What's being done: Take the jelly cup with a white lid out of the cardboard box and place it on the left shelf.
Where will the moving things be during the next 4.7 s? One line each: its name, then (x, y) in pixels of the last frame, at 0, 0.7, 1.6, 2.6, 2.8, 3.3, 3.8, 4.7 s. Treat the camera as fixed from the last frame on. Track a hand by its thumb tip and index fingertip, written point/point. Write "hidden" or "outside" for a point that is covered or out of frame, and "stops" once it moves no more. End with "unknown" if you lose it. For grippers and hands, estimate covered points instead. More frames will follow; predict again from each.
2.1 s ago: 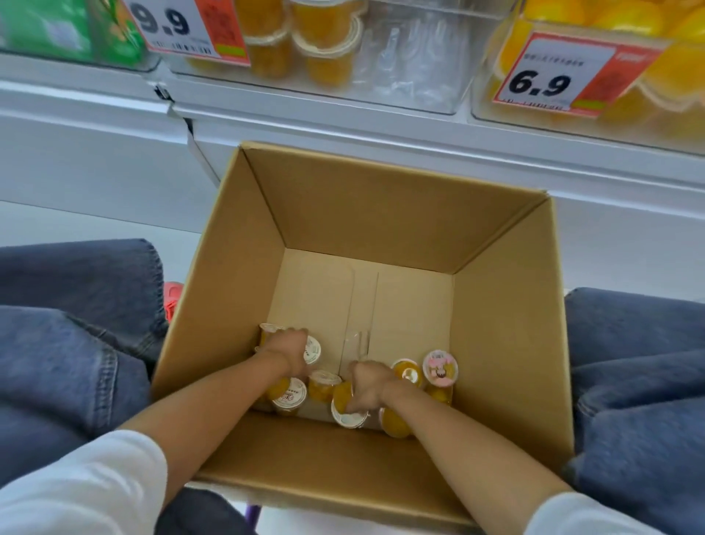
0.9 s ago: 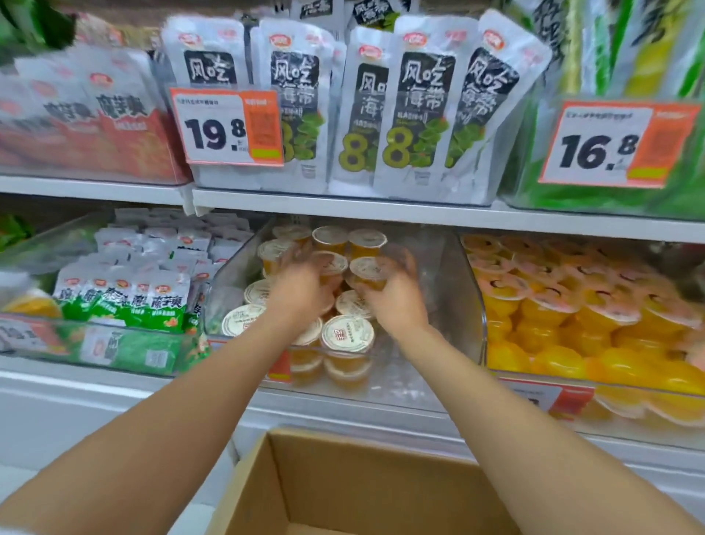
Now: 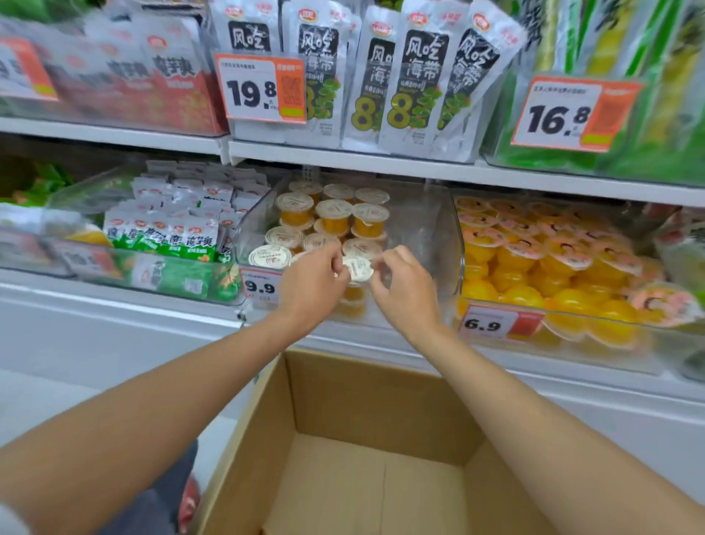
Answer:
white-lidded jelly cup: hidden hidden (307, 488) (285, 229) (287, 227) (284, 222) stops
white-lidded jelly cup: hidden outside (338, 487) (319, 235) (317, 231) (323, 233) stops
white-lidded jelly cup: hidden outside outside hidden hidden hidden outside (324, 453)
white-lidded jelly cup: outside outside outside hidden hidden hidden outside (361, 456)
left hand: (341, 267)/(335, 274) outside/(283, 523) (317, 503)/(304, 478) (286, 236)/(283, 219) (285, 243)/(284, 219) (304, 424)/(295, 424) outside (340, 469)/(325, 446)
right hand: (378, 272)/(375, 271) outside (336, 503)/(340, 480) (323, 243)/(324, 223) (317, 245)/(319, 221) (352, 436)/(340, 432) outside (356, 477)/(361, 449)

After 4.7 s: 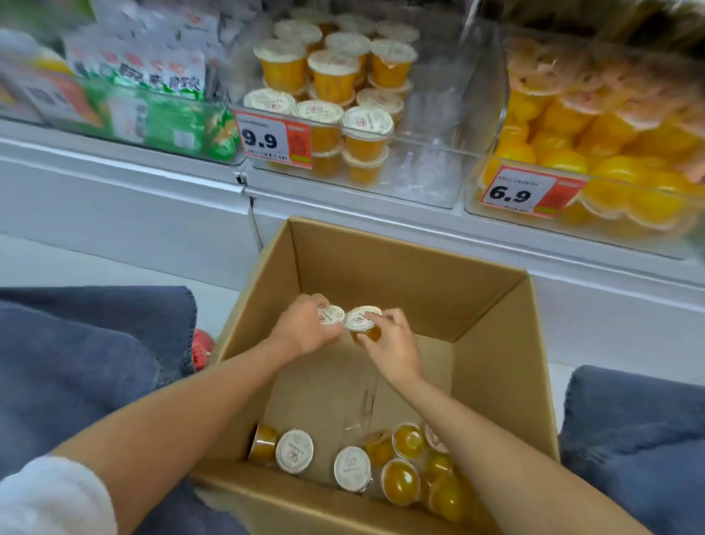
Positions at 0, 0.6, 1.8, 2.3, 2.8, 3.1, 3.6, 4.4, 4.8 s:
white-lidded jelly cup: (329, 318) (265, 66) (264, 84) stops
white-lidded jelly cup: (363, 322) (386, 86) (385, 79) stops
white-lidded jelly cup: (294, 451) (294, 451) (294, 451) (300, 457) (317, 401) (336, 323) (325, 72) (322, 87) (317, 99)
white-lidded jelly cup: (352, 469) (352, 469) (352, 469) (350, 469) (350, 412) (366, 330) (377, 97) (369, 98) (367, 110)
left hand: (344, 330)/(330, 311) (288, 81)/(267, 61) (292, 398)/(297, 389) (290, 455)/(318, 428) (322, 420)/(321, 381) (349, 340)/(340, 308) (344, 86)/(319, 44) (330, 103)/(319, 83) (334, 279)/(330, 279)
right hand: (359, 336)/(364, 315) (380, 96)/(393, 71) (360, 412)/(355, 410) (364, 462)/(339, 447) (349, 434)/(351, 394) (360, 352)/(363, 325) (359, 116)/(384, 90) (376, 113)/(380, 81) (364, 274)/(354, 271)

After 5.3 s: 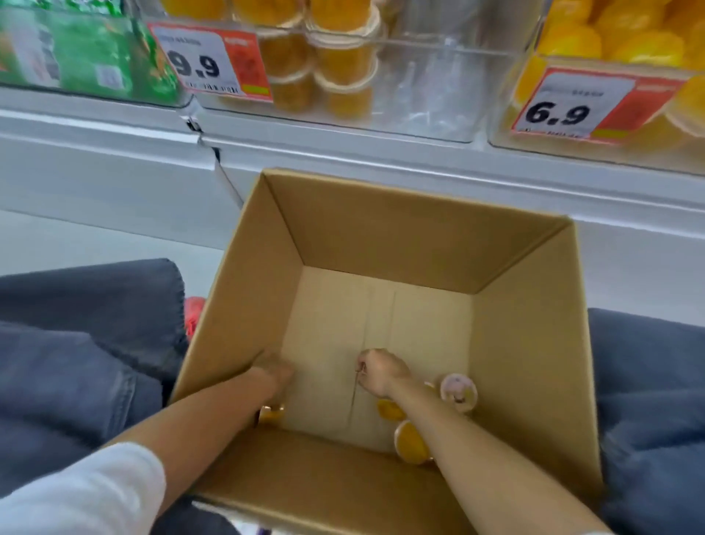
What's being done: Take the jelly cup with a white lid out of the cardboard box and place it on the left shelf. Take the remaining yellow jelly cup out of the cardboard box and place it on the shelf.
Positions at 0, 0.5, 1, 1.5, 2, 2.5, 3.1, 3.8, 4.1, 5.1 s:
white-lidded jelly cup: (271, 415) (320, 354) (340, 244) outside outside outside outside stops
left hand: (281, 388)/(286, 375) (327, 367)/(314, 351) (335, 210)/(339, 239) outside outside outside outside outside (257, 8)/(257, 14) (406, 423)/(388, 404)
right hand: (363, 376)/(356, 373) (363, 373)/(353, 344) (336, 262)/(365, 189) outside outside outside outside outside outside (440, 417)/(427, 390)

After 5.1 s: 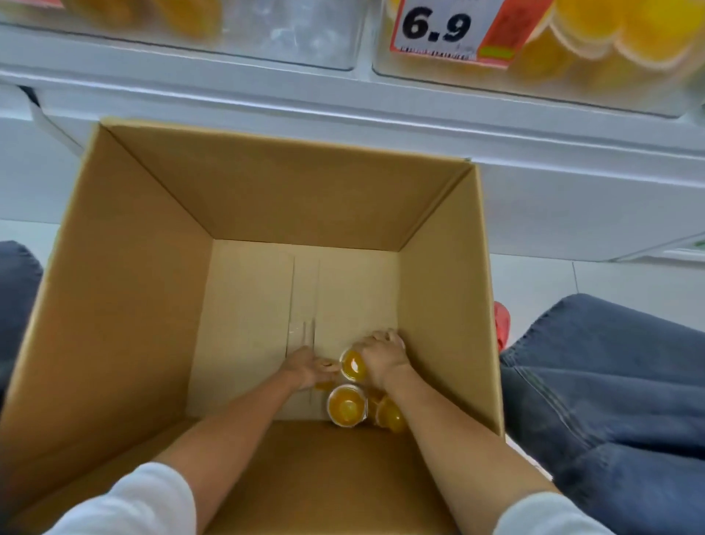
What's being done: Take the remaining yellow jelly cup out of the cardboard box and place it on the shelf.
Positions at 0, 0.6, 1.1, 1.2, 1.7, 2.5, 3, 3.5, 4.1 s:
pink-lidded yellow jelly cup: (326, 377) (309, 303) (411, 54) outside outside outside outside outside outside
pink-lidded yellow jelly cup: (355, 365) (343, 295) (514, 131) (613, 27) outside outside outside outside outside
left hand: (337, 386)/(319, 370) (320, 320)/(306, 303) (461, 99)/(409, 20) outside outside outside outside (382, 175)/(364, 172) (353, 421)/(345, 385)
right hand: (369, 375)/(357, 350) (324, 313)/(346, 269) (473, 169)/(523, 102) (556, 81)/outside outside outside outside (426, 196)/(408, 187) (381, 351)/(381, 341)

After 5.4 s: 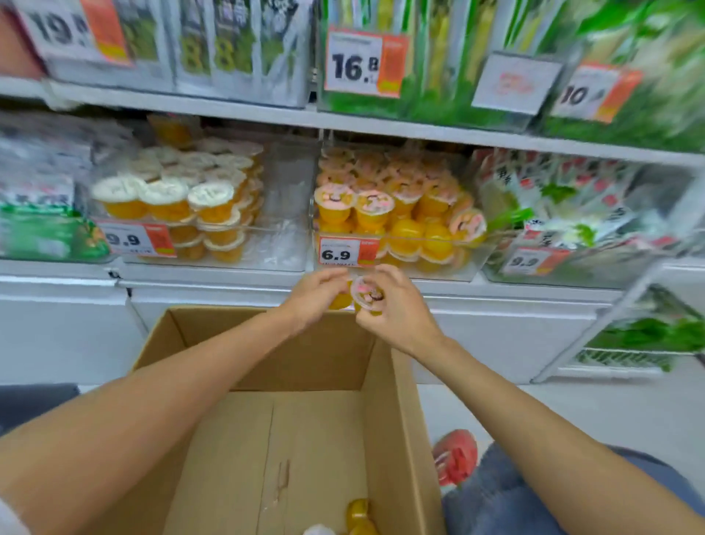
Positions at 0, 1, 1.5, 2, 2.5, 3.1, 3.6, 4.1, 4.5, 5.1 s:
pink-lidded yellow jelly cup: (339, 296) (427, 206) (423, 207) (418, 207) stops
pink-lidded yellow jelly cup: (369, 295) (455, 211) stops
pink-lidded yellow jelly cup: (319, 531) (319, 531) (319, 531) (319, 531) (319, 531) (319, 531) (317, 534) (308, 487) (296, 359) (289, 195)
pink-lidded yellow jelly cup: (358, 511) (358, 511) (358, 511) (358, 511) (358, 511) (358, 511) (351, 499) (344, 487) (335, 361) (364, 202)
left hand: (349, 284)/(352, 272) (424, 211)/(425, 191) (419, 219)/(421, 186) (416, 215)/(418, 189) (400, 234)/(396, 228) (282, 461)/(278, 459) outside (314, 503)/(310, 506) (303, 337)/(313, 345) (316, 208)/(286, 180)
right hand: (363, 315)/(363, 286) (451, 226)/(452, 198) (446, 227)/(448, 198) (451, 229)/(449, 201) (426, 250)/(420, 236) (349, 453)/(345, 458) (355, 514)/(350, 502) (342, 497)/(345, 471) (329, 364)/(340, 345) (360, 206)/(378, 175)

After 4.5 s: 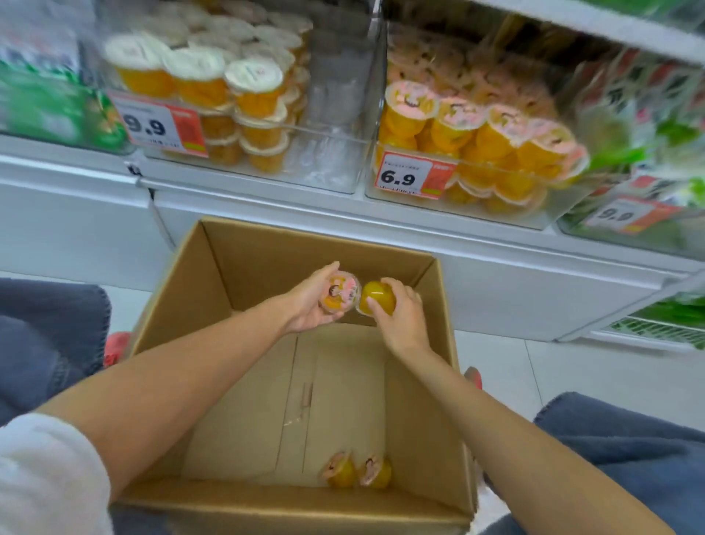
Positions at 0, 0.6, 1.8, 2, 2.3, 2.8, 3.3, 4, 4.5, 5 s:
pink-lidded yellow jelly cup: (339, 292) (363, 89) (357, 29) (358, 23) (373, 7) (421, 39) (412, 40) (411, 39) hidden hidden
pink-lidded yellow jelly cup: (376, 299) (461, 105) (412, 26) (408, 27) (409, 24) (411, 19) (411, 19) (411, 19) hidden hidden
pink-lidded yellow jelly cup: (340, 470) (340, 470) (340, 470) (340, 470) (340, 470) (340, 470) (340, 470) (340, 470) (344, 457) (321, 431)
pink-lidded yellow jelly cup: (376, 472) (376, 472) (376, 472) (376, 472) (376, 472) (376, 472) (376, 472) (376, 472) (374, 463) (357, 443)
left hand: (343, 270)/(351, 279) (390, 109)/(354, 65) (380, 41)/(347, 11) (377, 32)/(341, 10) (380, 33)/(352, 6) (388, 49)/(375, 46) (384, 52)/(378, 52) (317, 303)/(317, 304) (338, 486)/(350, 441) (329, 448)/(320, 414)
right hand: (369, 301)/(381, 282) (456, 111)/(486, 69) (405, 23)/(426, 4) (404, 19)/(412, 2) (358, 14)/outside (406, 30)/(427, 11) (396, 47)/(421, 10) (364, 289)/(355, 290) (378, 461)/(375, 451) (338, 449)/(354, 445)

